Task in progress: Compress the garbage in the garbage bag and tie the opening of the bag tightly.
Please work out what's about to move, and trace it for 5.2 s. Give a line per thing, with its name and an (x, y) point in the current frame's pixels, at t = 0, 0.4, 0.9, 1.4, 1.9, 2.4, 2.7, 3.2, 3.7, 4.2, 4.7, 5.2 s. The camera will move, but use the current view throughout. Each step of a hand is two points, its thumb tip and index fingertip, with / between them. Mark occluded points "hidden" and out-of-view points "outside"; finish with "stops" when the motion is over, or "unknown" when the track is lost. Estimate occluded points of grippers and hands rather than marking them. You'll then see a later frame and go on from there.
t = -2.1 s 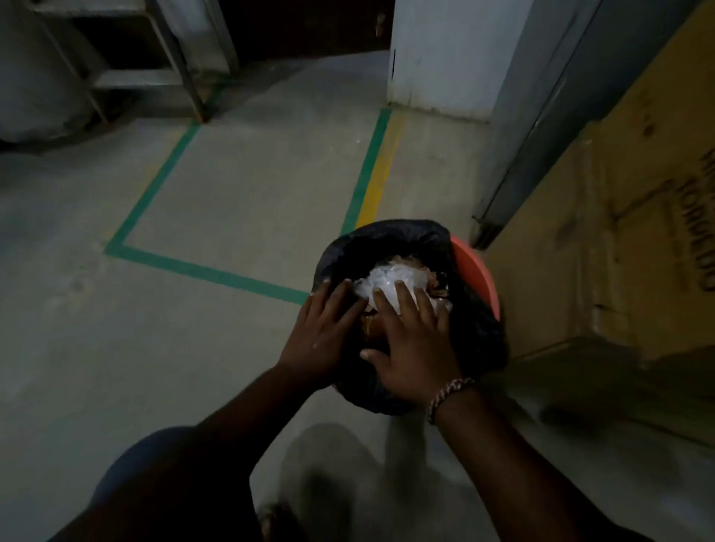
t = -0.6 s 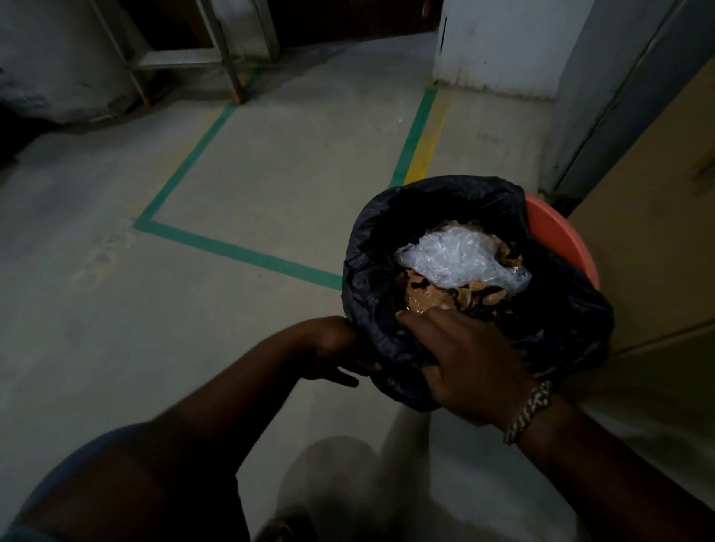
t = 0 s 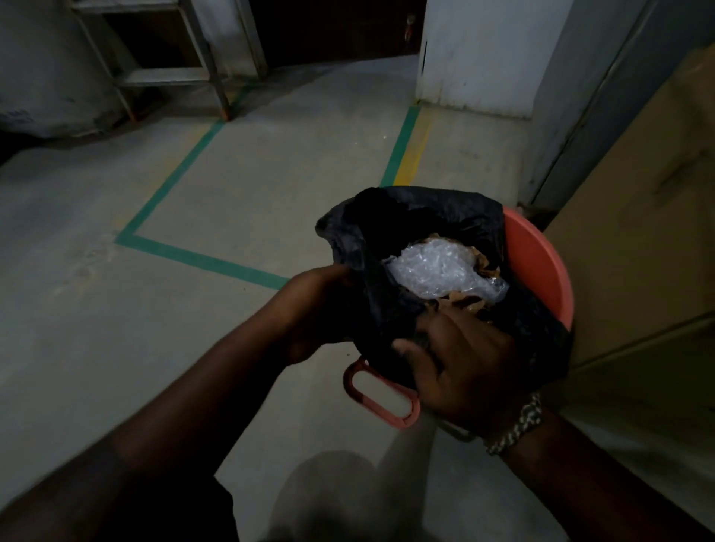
black garbage bag: (441, 285) (455, 288) (442, 285) (446, 279) (449, 292) (440, 296) (438, 300) (433, 296) (431, 293) (434, 297) (448, 292) (436, 310)
left hand: (364, 282)/(382, 289) (399, 278)/(407, 256) (322, 246)/(331, 240) (343, 253)/(363, 209) (374, 269)/(385, 221) (402, 279)/(421, 251) (393, 291)/(424, 269) (373, 249)/(380, 235) (389, 259)/(393, 235) (404, 274)/(412, 252) (368, 215)/(353, 229) (409, 263)/(413, 238)
right hand: (399, 341)/(418, 322) (436, 338)/(444, 316) (424, 366)/(414, 354) (387, 311)/(382, 303) (399, 265)/(373, 215) (427, 242)/(413, 252) (454, 274)/(412, 267) (446, 275)/(454, 259) (437, 268)/(441, 240) (437, 297)/(406, 220) (493, 238)/(507, 230) (460, 274)/(447, 249)

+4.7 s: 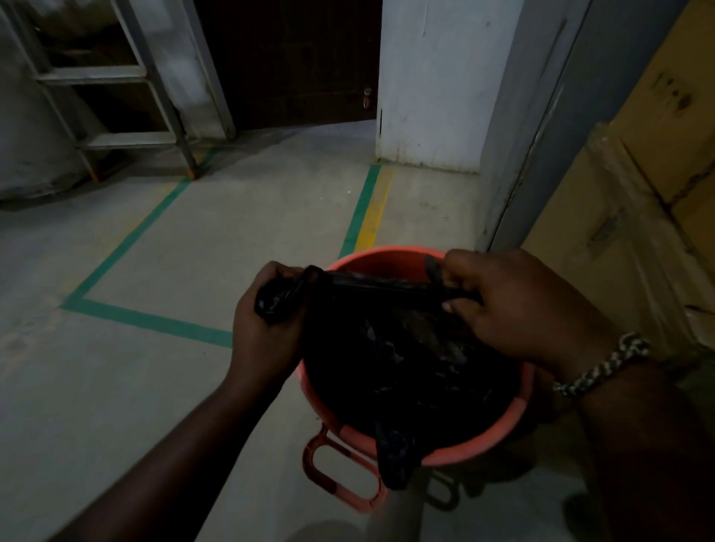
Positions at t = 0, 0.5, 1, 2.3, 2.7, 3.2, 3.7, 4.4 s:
black garbage bag: (402, 358) (392, 377) (398, 371) (412, 364) (410, 367) (405, 370) (415, 372) (425, 372)
left hand: (317, 281)/(302, 296) (362, 328)/(364, 303) (368, 304)/(364, 305) (389, 347)/(381, 293) (371, 326)/(382, 305) (384, 324)/(389, 308) (399, 348)/(400, 308) (431, 358)/(426, 341)
right hand: (442, 300)/(454, 291) (415, 336)/(399, 311) (418, 299)/(403, 269) (478, 297)/(449, 286) (448, 336)/(418, 286) (427, 312)/(409, 261) (472, 333)/(468, 324) (424, 342)/(407, 337)

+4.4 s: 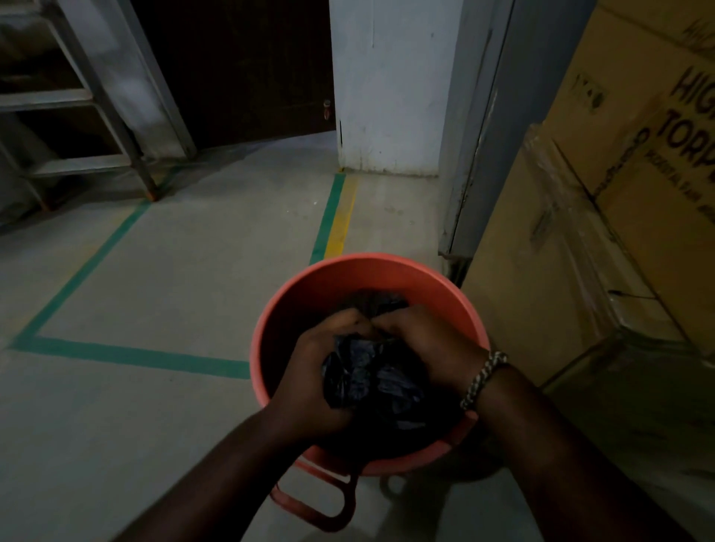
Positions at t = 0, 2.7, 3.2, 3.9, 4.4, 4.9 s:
black garbage bag: (378, 380) hidden hidden (362, 373) (362, 379) (360, 381)

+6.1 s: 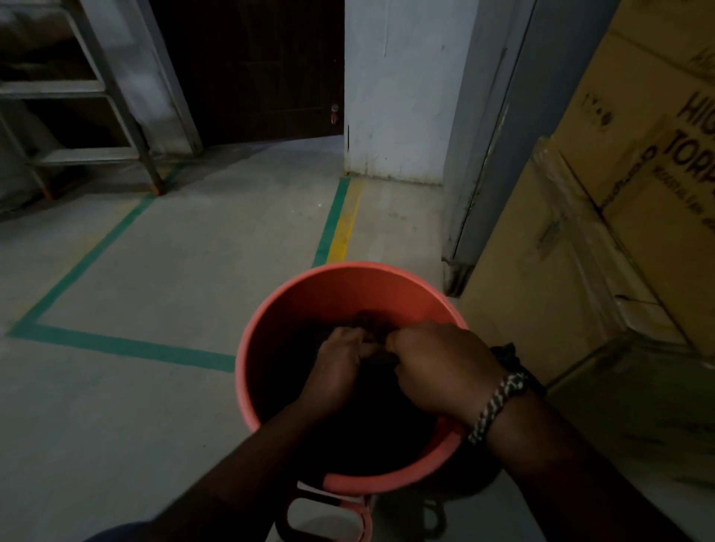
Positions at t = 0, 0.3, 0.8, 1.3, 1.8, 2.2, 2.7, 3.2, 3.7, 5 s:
black garbage bag: (366, 397) (369, 402) (370, 394) (370, 394) (369, 394) (370, 394) (370, 389) (369, 387) (371, 361) (403, 301)
left hand: (381, 368)/(388, 351) (381, 376)/(389, 352) (363, 351)/(378, 321) (367, 350)/(367, 306) (353, 329)/(359, 307) (361, 338)/(374, 328) (360, 359)/(360, 335) (352, 327)/(361, 313) (369, 276)/(367, 272) (433, 198)/(430, 164)
right hand: (396, 358)/(390, 357) (394, 351)/(389, 352) (402, 349)/(409, 344) (404, 349)/(415, 348) (413, 359)/(440, 366) (415, 361)/(440, 369) (416, 334)/(422, 335) (413, 344)/(422, 351) (430, 309)/(430, 282) (414, 322)/(437, 326)

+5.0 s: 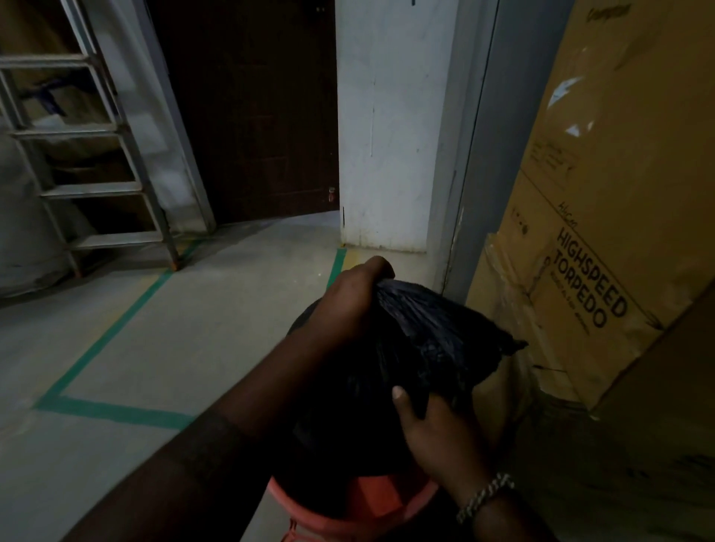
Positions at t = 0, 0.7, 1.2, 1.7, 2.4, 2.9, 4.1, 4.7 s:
black garbage bag: (380, 374) (368, 382) (366, 378) (367, 378) (342, 390) (355, 395) (359, 400) (357, 408)
left hand: (396, 302)/(393, 278) (386, 302)/(383, 266) (391, 297)/(385, 260) (391, 285)/(388, 273) (380, 283)/(376, 273) (388, 268)/(367, 269) (386, 280)/(391, 287) (403, 287)/(376, 282)
right hand: (387, 391)/(410, 392) (342, 433)/(386, 354) (362, 422)/(417, 350) (355, 442)/(380, 379) (361, 361)/(390, 281) (368, 355)/(402, 321) (385, 331)/(388, 282) (390, 346)/(380, 321)

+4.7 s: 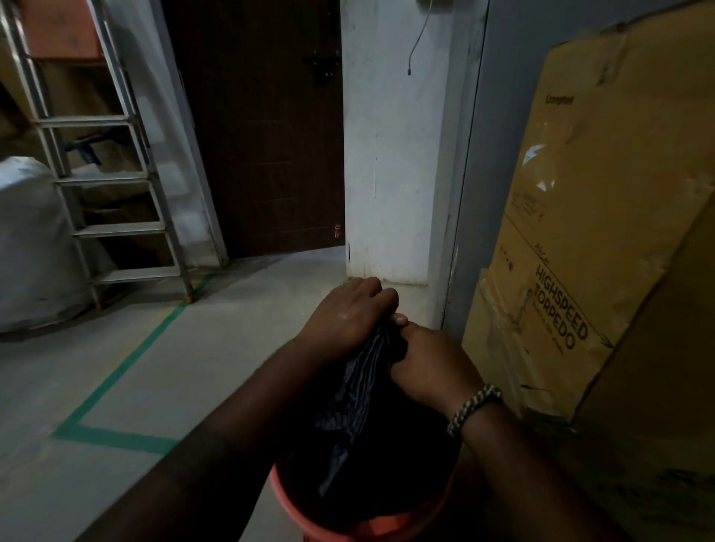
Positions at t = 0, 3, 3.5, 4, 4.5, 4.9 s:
black garbage bag: (366, 419) (359, 435) (384, 421) (359, 406) (361, 417) (360, 424)
left hand: (403, 315)/(381, 311) (363, 354)/(369, 339) (374, 311)/(380, 328) (355, 333)/(368, 334) (364, 329)/(369, 332) (363, 339)/(373, 331)
right hand: (393, 364)/(385, 344) (351, 315)/(379, 339) (366, 290)/(372, 297) (355, 348)/(355, 327) (367, 346)/(372, 347) (378, 338)/(374, 332)

